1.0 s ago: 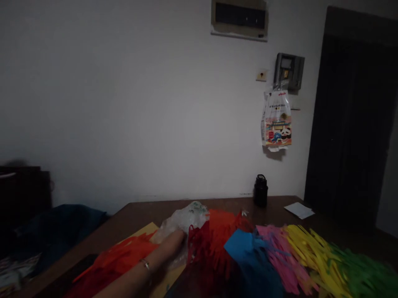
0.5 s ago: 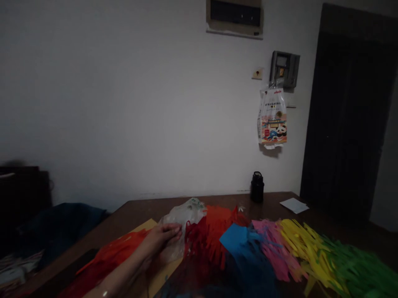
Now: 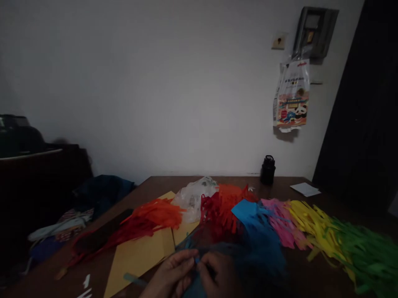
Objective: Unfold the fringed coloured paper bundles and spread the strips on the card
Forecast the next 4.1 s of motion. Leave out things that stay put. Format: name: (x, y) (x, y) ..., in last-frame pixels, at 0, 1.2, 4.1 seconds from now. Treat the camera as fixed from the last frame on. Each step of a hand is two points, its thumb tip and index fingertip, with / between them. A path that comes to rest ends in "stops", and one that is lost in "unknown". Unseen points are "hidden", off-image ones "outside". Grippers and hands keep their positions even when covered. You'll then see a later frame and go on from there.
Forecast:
blue fringed paper sheet: (197, 260) (196, 268) (153, 233)
left hand: (197, 262)/(194, 255) (194, 267)/(195, 270) (190, 293)/outside
right hand: (201, 265)/(199, 276) (201, 271)/(201, 280) (231, 264)/(223, 254)

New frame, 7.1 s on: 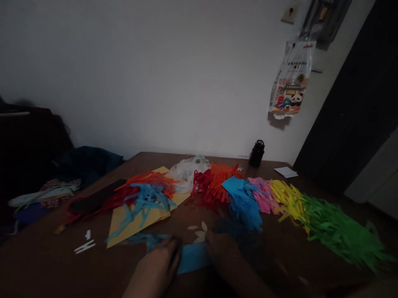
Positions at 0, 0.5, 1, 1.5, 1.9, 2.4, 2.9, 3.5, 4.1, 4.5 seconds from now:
blue fringed paper sheet: (193, 257) (190, 252) (193, 250) (195, 261) (197, 257) (192, 256) (192, 257) (200, 259) (196, 277) (195, 294)
left hand: (176, 251)/(180, 250) (173, 253)/(179, 239) (174, 264)/(182, 258) (171, 275)/(180, 280) (176, 252)/(181, 253) (178, 250)/(182, 248) (183, 258)/(185, 266) (181, 253)/(183, 255) (182, 290)/(187, 291) unknown
right hand: (210, 242)/(207, 236) (199, 264)/(200, 269) (199, 262)/(202, 269) (201, 266)/(207, 272) (215, 243)/(215, 248) (201, 253)/(204, 262) (196, 255)/(199, 263) (220, 250)/(217, 251) (201, 296)/(207, 279) (207, 283)/(209, 290)

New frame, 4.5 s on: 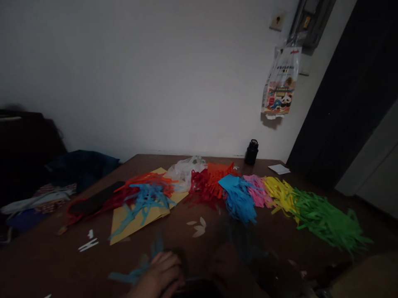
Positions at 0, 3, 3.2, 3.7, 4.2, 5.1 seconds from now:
blue fringed paper sheet: (195, 280) hidden hidden hidden (186, 211) (188, 216)

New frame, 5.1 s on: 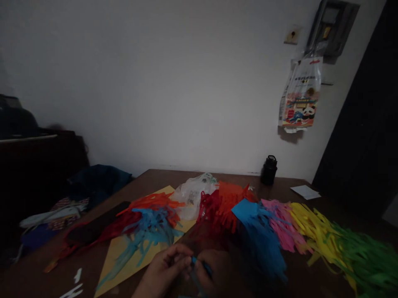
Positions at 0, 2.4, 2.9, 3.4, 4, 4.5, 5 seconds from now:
pink fringed paper sheet: (282, 222) (282, 222) (282, 222) (277, 216) (287, 212) (289, 216) (282, 217)

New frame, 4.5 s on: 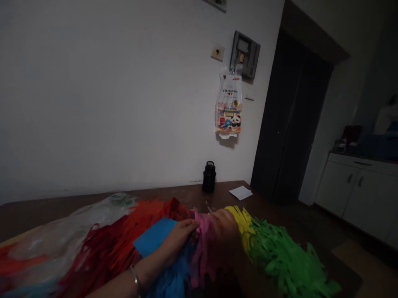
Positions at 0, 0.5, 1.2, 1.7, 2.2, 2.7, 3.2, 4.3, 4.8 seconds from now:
pink fringed paper sheet: (203, 236) (199, 238) (199, 242) (203, 239) (202, 242) (206, 238) (216, 226) (174, 250) outside
left hand: (201, 220)/(197, 231) (197, 230)/(196, 242) (198, 232)/(196, 243) (194, 240)/(191, 247) unknown
right hand: (213, 221)/(209, 216) (199, 236)/(198, 232) (202, 233)/(197, 232) (211, 221)/(209, 227) (205, 229)/(198, 227) (216, 220)/(215, 227) (258, 204)/(254, 208) (182, 262)/(188, 222) outside

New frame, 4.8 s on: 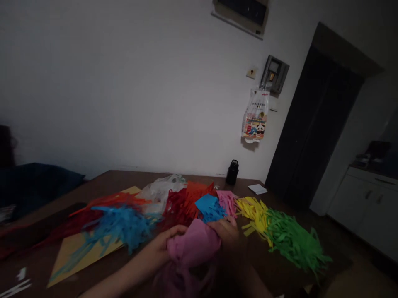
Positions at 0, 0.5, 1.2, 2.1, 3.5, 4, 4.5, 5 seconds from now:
pink fringed paper sheet: (196, 244) (178, 243) (167, 284) (172, 286) (163, 278) (179, 272) stops
right hand: (213, 231)/(206, 228) (211, 229)/(202, 223) (191, 279)/(186, 273) (196, 296)/(186, 296) (205, 291)/(197, 289) outside/(191, 297) outside outside

